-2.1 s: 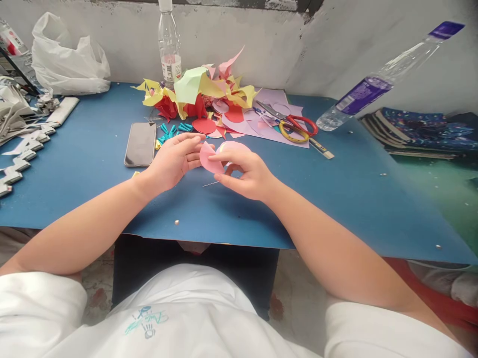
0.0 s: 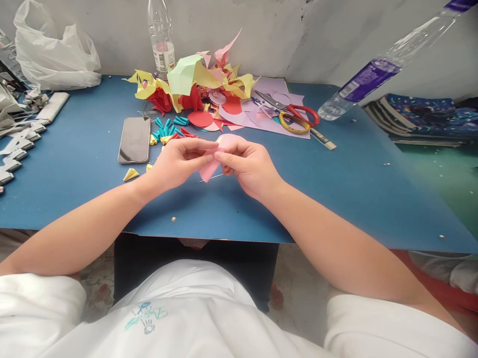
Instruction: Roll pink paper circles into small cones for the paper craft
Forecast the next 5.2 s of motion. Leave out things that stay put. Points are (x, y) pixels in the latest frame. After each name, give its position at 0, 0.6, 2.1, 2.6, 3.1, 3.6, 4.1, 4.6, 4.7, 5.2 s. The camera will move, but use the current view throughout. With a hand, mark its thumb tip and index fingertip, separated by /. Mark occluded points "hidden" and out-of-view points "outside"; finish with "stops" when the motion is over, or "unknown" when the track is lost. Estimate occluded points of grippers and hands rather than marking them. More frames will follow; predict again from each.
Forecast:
pink paper circle: (209, 166) (209, 168) (210, 168) (211, 170) (209, 171) (208, 169) (209, 171) (211, 175) (208, 176) (203, 177)
left hand: (225, 158)/(220, 150) (228, 158)/(218, 151) (225, 155)/(216, 151) (230, 157)/(219, 155) (222, 160)/(218, 154) (218, 157)/(216, 153) (222, 159)/(216, 156) (219, 164)/(216, 162) (216, 165)/(212, 164) (202, 169)/(206, 168)
right hand: (209, 154)/(224, 164) (210, 154)/(225, 165) (219, 143)/(224, 162) (211, 153)/(227, 165) (211, 159)/(223, 164) (222, 141)/(222, 159) (212, 158)/(220, 166) (217, 160)/(220, 167) (215, 162)/(219, 169) (211, 167)/(207, 157)

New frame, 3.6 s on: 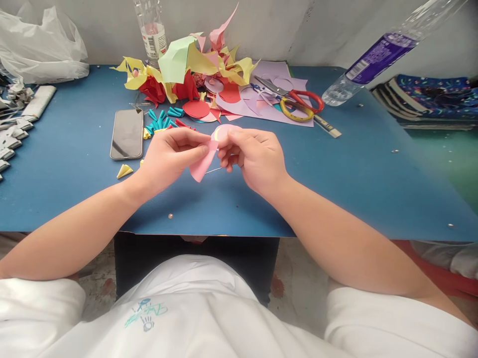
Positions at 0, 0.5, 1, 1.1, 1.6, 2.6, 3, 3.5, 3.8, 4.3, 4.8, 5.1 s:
pink paper circle: (203, 163) (204, 166) (207, 170) (204, 171) (200, 171) (197, 173) stops
thin metal needle: (215, 170) (215, 170) (215, 170) (215, 170) (215, 170) (228, 191) (229, 197) stops
left hand: (214, 150)/(211, 146) (218, 151)/(212, 149) (215, 158)/(212, 156) (212, 158)/(208, 158) (199, 163)/(203, 162) (196, 165)/(199, 167) (197, 164)/(200, 167) (194, 164)/(196, 170) stops
right hand: (217, 132)/(218, 152) (208, 151)/(216, 159) (213, 154)/(216, 161) (211, 156)/(215, 163) (208, 161)/(204, 150) (221, 174)/(219, 180) (208, 162)/(199, 159) (204, 160)/(197, 161) (203, 160)/(197, 159) (200, 165)/(198, 159) (202, 196)/(199, 169) (202, 173)/(200, 169)

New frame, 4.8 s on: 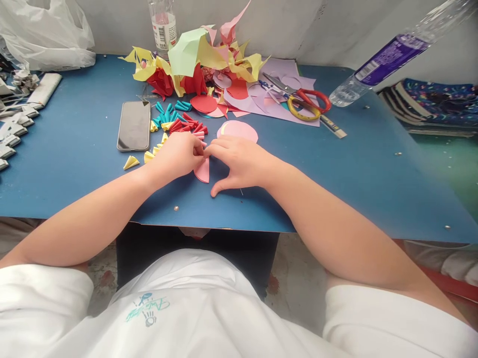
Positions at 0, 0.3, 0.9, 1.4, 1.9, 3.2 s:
pink paper circle: (202, 169) (203, 170) (204, 170) (216, 151) (218, 143) (214, 147)
left hand: (200, 160)/(200, 163) (202, 160)/(200, 164) (204, 159)/(200, 164) (206, 150)/(203, 159) (214, 149)/(210, 155) (216, 146)/(212, 146)
right hand: (206, 190)/(204, 164) (208, 167)/(205, 163) (205, 185)/(203, 166) (220, 145)/(222, 153) (230, 123)/(231, 141) (214, 146)/(220, 142)

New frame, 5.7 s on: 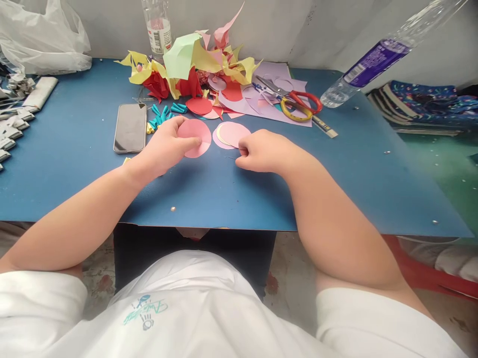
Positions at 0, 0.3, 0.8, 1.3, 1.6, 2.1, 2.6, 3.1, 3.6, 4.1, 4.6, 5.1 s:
pink paper circle: (194, 138) (195, 137) (195, 138) (197, 138) (207, 141) (216, 142) (216, 143) (218, 147) (213, 142) (222, 150) (219, 154) (212, 128)
thin metal needle: hidden (235, 160) hidden hidden hidden (247, 153) hidden hidden hidden hidden hidden hidden
left hand: (199, 146)/(194, 135) (202, 148)/(196, 134) (201, 151)/(194, 137) (201, 150)/(197, 133) (216, 149)/(206, 142) (212, 137)/(215, 139) (225, 149)/(209, 136) (225, 155)/(217, 146) (222, 151)/(215, 145) (220, 148)/(213, 146) (219, 152)/(216, 135) (216, 140)/(207, 122)
right hand: (244, 165)/(245, 165) (252, 166)/(248, 168) (248, 167)/(248, 166) (217, 131)/(224, 137) (206, 147)/(213, 145) (225, 140)/(220, 142) (214, 144)/(230, 123) (215, 143)/(230, 126) (209, 151)/(224, 133) (215, 148)/(226, 133) (216, 141)/(226, 129) (210, 151)/(223, 125)

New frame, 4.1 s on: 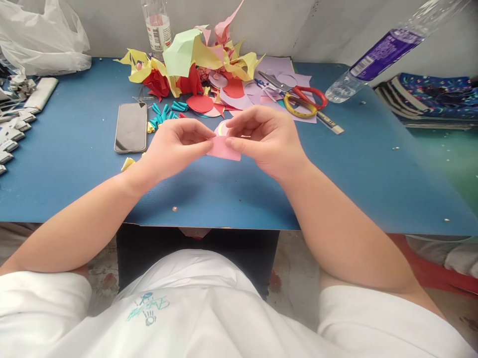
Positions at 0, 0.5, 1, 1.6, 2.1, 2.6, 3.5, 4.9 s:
pink paper circle: (223, 148) (220, 152) (213, 127) (204, 133) (204, 133) (207, 132) (217, 126) (220, 131)
left hand: (222, 147)/(214, 144) (220, 150)/(217, 134) (218, 138)/(207, 120) (230, 144)/(203, 133) (232, 142)/(207, 129) (229, 141)/(209, 115) (229, 142)/(203, 121) (224, 154)/(218, 137)
right hand: (216, 146)/(228, 131) (217, 140)/(228, 127) (211, 150)/(224, 123) (214, 150)/(233, 120) (217, 147)/(232, 127) (213, 148)/(224, 133) (211, 152)/(233, 142) (210, 153)/(235, 137)

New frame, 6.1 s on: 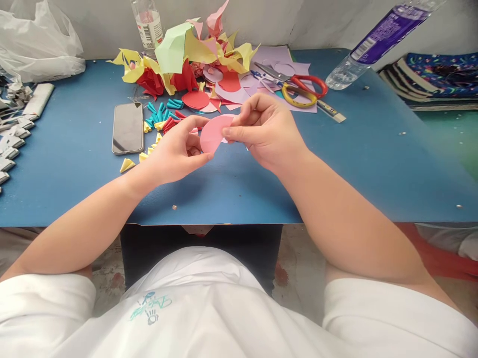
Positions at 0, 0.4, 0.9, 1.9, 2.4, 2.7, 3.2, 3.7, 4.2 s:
pink paper circle: (216, 133) (209, 143) (209, 142) (209, 144) (212, 135) (213, 136) (211, 135) (205, 129) (209, 137)
left hand: (216, 163)/(214, 132) (224, 157)/(214, 144) (221, 157)/(215, 145) (215, 156)/(208, 150) (204, 138)/(205, 123) (209, 128)/(207, 124) (209, 136)/(200, 114) (202, 132)/(198, 122) (206, 139)/(200, 126)
right hand: (215, 136)/(243, 123) (209, 146)/(236, 129) (209, 139)/(236, 130) (208, 143)/(220, 125) (207, 146)/(216, 134) unknown

